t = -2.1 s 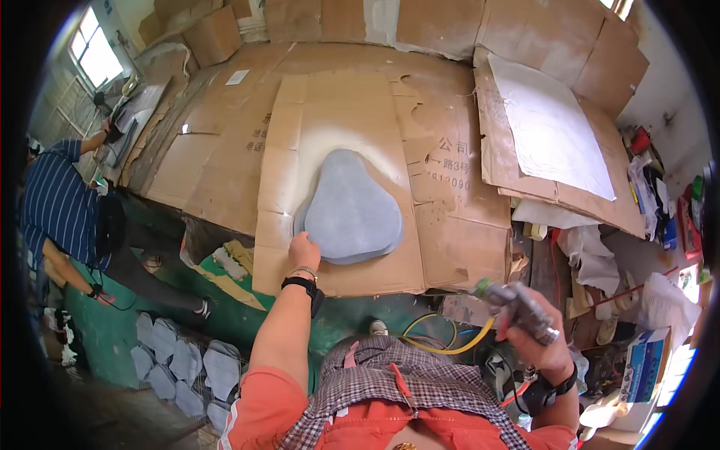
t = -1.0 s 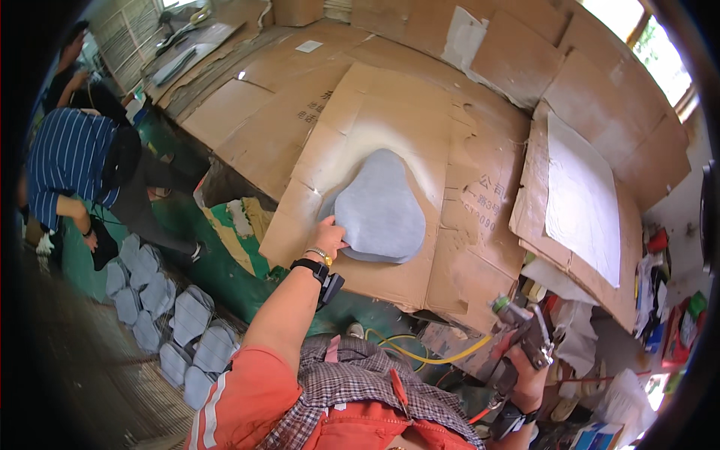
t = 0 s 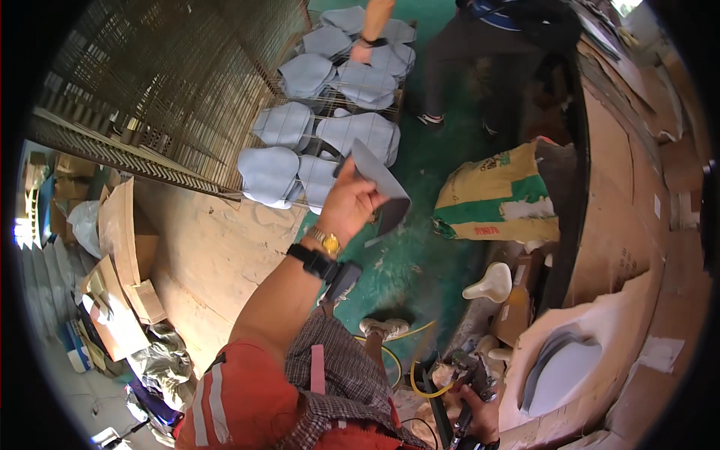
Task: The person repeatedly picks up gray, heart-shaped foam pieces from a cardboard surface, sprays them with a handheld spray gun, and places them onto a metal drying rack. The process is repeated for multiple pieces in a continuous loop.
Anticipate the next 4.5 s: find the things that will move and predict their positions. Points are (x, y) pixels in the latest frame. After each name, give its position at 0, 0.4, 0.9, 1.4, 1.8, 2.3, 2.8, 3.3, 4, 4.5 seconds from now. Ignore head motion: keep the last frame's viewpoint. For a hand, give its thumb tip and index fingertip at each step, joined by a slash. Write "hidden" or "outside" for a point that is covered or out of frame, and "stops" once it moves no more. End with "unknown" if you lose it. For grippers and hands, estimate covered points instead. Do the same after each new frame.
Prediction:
metal spray gun: (472, 373) (458, 354) (511, 444) outside outside outside outside outside outside outside
gray heart-shaped foam piece: (380, 186) (354, 184) stops
left hand: (373, 185)/(367, 149) (339, 210)/(324, 210) (344, 248)/(338, 235) (445, 262)/(447, 234) (461, 267)/(462, 237) (483, 263)/(485, 236) (547, 293)/(556, 282) (541, 332)/(551, 324) (548, 341)/(553, 334) (543, 347)/(549, 340)
right hand: (463, 389)/(463, 382) (447, 369)/(447, 359) outside/(513, 433) outside outside outside outside outside outside outside

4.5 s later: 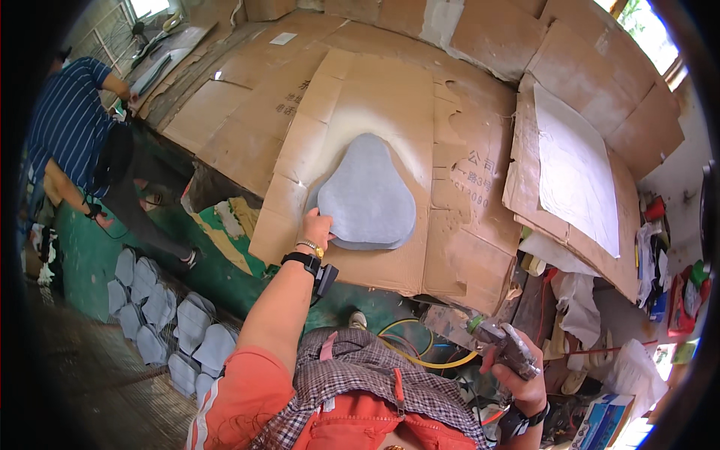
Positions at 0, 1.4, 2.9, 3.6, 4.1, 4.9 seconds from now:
metal spray gun: (506, 344) (241, 338) (488, 343) (508, 316) (481, 343) (499, 341)
gray heart-shaped foam piece: (366, 195) (163, 352) (213, 347) stops
left hand: (330, 219)/(330, 208) (173, 365)/(165, 359) (227, 305)/(231, 304) (241, 283)/(241, 277) (251, 252)/(251, 245) (319, 216)/(319, 207)
right hand: (499, 364)/(506, 322) (247, 353)/(247, 346) (467, 364)/(479, 327) (486, 336)/(499, 301) (460, 364)/(472, 321) (481, 363)/(489, 321)

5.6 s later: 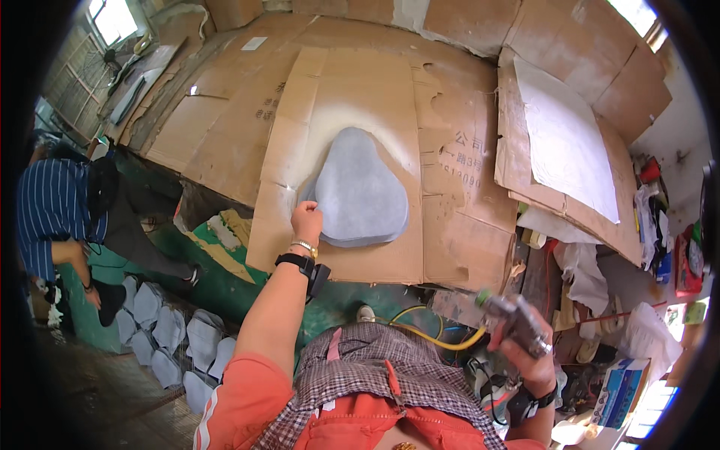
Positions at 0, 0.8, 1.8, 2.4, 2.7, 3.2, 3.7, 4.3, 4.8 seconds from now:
metal spray gun: (518, 321) (528, 302) (292, 333) (301, 320) (301, 322) (293, 326) (273, 333) (225, 341) (314, 357)
gray heart-shaped foam piece: (360, 189) (360, 189) (221, 356) (196, 336) (174, 339) (197, 339) stops
metal wire rack shelf: hidden hidden hidden hidden hidden hidden (186, 441) (137, 436) (180, 364)
left hand: (320, 211)/(317, 203) (331, 216)/(330, 200) (216, 365)/(205, 354) (205, 342)/(203, 346) (174, 343)/(171, 348) (205, 334)/(209, 335) (246, 412)/(243, 411) (199, 448)/outside (257, 376)/(248, 369)
right hand: (504, 345)/(509, 302) (516, 325)/(523, 287) (299, 350)/(292, 336) (305, 332)/(308, 324) (307, 336)/(304, 324) (295, 337)/(292, 320) (280, 347)/(273, 333) (237, 354)/(222, 342) (317, 377)/(307, 343)

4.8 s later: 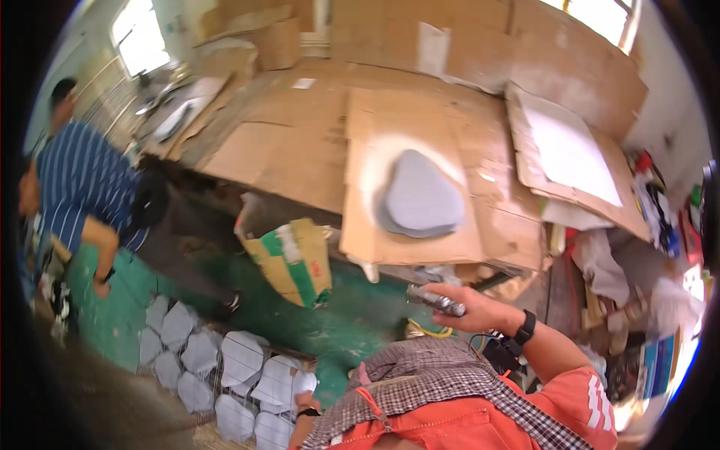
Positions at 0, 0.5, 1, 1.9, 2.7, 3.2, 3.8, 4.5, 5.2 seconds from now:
metal spray gun: (436, 300) (577, 265) (579, 260) (570, 241) (577, 230) (578, 251) (576, 254) (517, 224) (352, 345)
gray heart-shaped foam piece: (424, 195) (424, 195) (424, 195) (424, 195) (424, 195) (424, 195) (430, 195) (425, 152) (253, 427)
metal wire rack shelf: (223, 377) (219, 356) stops
left hand: (311, 389)/(300, 383) (327, 309)/(319, 302) (325, 336)/(321, 332) (316, 289)/(311, 284) (384, 224)/(378, 217) (387, 222)/(384, 218) (398, 222)/(392, 213) (410, 172)/(399, 149) (260, 438)/(246, 438)
right hand: (440, 320)/(428, 289) (567, 284)/(566, 257) (569, 274)/(569, 248) (562, 254)/(560, 232) (571, 251)/(568, 225) (576, 267)/(570, 242) (575, 270)/(567, 244) (519, 235)/(512, 234) (366, 355)/(344, 344)

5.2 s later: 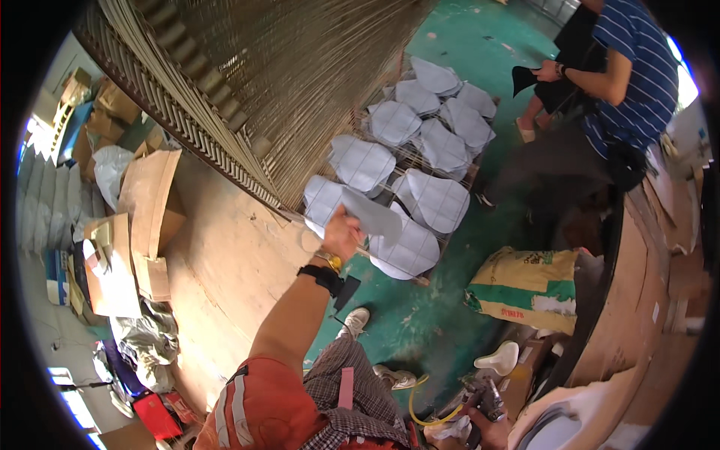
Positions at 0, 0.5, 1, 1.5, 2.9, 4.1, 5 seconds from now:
metal spray gun: (486, 398) (462, 372) (436, 364) (437, 355) hidden hidden hidden
gray heart-shaped foam piece: (371, 215) (323, 210) (323, 206) (335, 193) (429, 254) stops
left hand: (357, 223)/(355, 200) (330, 245)/(330, 244) (318, 232)/(317, 231) (334, 228)/(330, 223) (503, 352)/(509, 335) (548, 351)/(550, 347) (539, 404)/(546, 398)
right hand: (472, 412)/(485, 388) (452, 379)/(456, 378) (425, 372)/(431, 369) (425, 358)/(431, 352) outside unknown

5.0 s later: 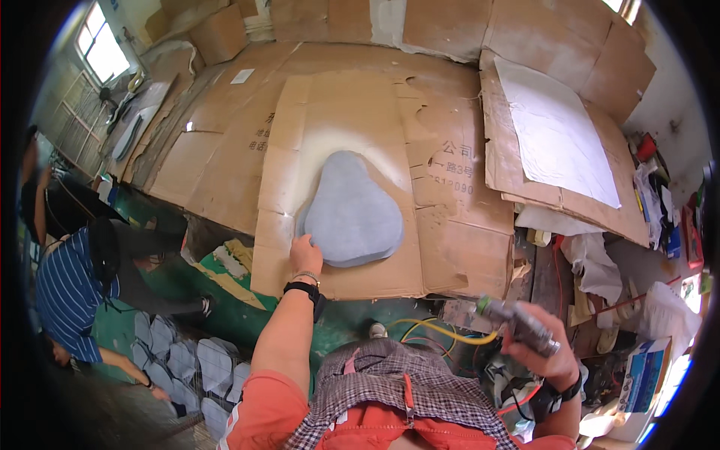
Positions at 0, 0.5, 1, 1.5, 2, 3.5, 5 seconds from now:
metal spray gun: (520, 324) (531, 307) (507, 271) (334, 320) (309, 351) (495, 309) (510, 297)
gray heart-shaped foam piece: (353, 211) (348, 212) (310, 204) (160, 420) (201, 406) (232, 395) (232, 395)
left hand: (312, 246)/(306, 237) (317, 243)/(314, 231) (315, 201)/(309, 178) (220, 385)/(203, 365) (239, 405)/(234, 407) (281, 340)/(267, 335) (309, 244)/(305, 233)
right hand: (508, 349)/(510, 303) (517, 342)/(518, 297) (500, 298)/(496, 279) (342, 337)/(342, 334) (316, 364)/(319, 357) (481, 336)/(487, 292) (493, 330)/(494, 292)

